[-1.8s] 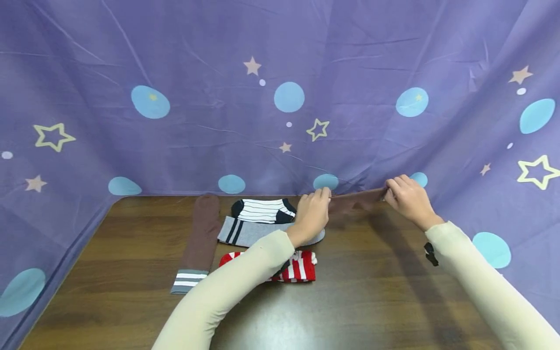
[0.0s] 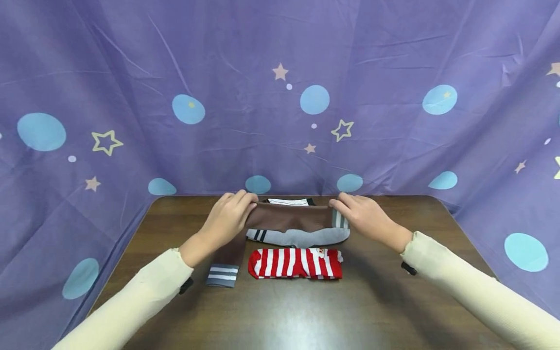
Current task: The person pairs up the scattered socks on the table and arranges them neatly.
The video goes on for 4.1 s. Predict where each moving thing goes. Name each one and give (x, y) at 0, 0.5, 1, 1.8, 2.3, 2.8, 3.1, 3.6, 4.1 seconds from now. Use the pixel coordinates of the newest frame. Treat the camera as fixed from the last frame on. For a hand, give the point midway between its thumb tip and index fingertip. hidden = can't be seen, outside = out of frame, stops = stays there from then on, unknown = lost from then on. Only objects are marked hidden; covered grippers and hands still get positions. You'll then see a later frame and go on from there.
brown sock with striped cuff: (295, 217) (297, 230) (298, 252) (298, 288) (298, 298) stops
left hand: (250, 203) (252, 215) (252, 242) (248, 277) stops
right hand: (331, 203) (335, 215) (332, 235) (329, 271) (329, 280) stops

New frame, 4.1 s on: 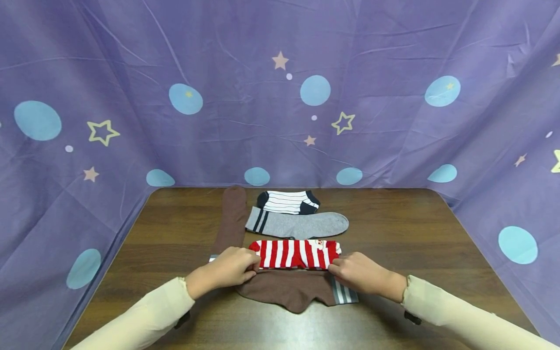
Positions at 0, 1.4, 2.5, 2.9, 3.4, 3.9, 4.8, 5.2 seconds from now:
left hand: (247, 273) (249, 259) (203, 233) (196, 220) (203, 200) (210, 197) (217, 194) (219, 196)
right hand: (329, 275) (316, 270) (258, 203) (237, 219) (218, 255) (208, 275) (207, 278) (205, 278)

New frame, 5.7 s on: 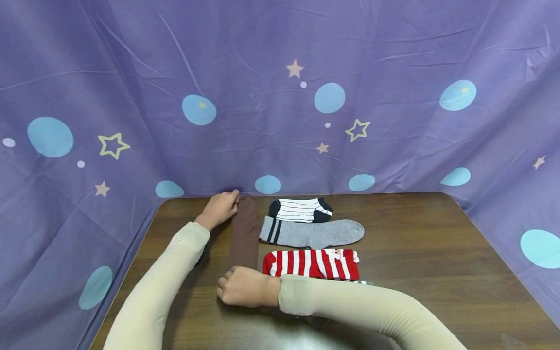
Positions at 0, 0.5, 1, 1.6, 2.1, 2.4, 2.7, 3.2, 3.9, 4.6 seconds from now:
brown sock with striped cuff: (245, 240) (235, 228) (249, 206) (276, 187) (288, 188) (294, 190) (297, 191) (300, 192) (308, 194) (312, 198)
left hand: (227, 203) (217, 199) (210, 190) (216, 176) (229, 179) (233, 183) (235, 184) (235, 183) (246, 182) (246, 186)
right hand: (222, 293) (228, 257) (265, 198) (319, 176) (335, 177) (343, 178) (347, 177) (345, 178) (355, 177) (354, 184)

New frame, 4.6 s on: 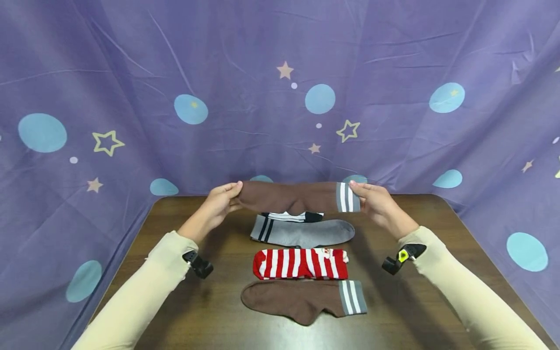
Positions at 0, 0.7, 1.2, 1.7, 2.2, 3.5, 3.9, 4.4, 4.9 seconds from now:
brown sock with striped cuff: (298, 197) (301, 203) (302, 202) (302, 207) (304, 226) (303, 274) (304, 281) (304, 294) (305, 296)
left hand: (237, 185) (236, 188) (236, 198) (234, 204) (235, 214) (237, 256) (238, 265) (239, 276) (242, 276)
right hand: (343, 184) (347, 196) (349, 192) (348, 196) (350, 213) (345, 249) (346, 259) (349, 267) (348, 272)

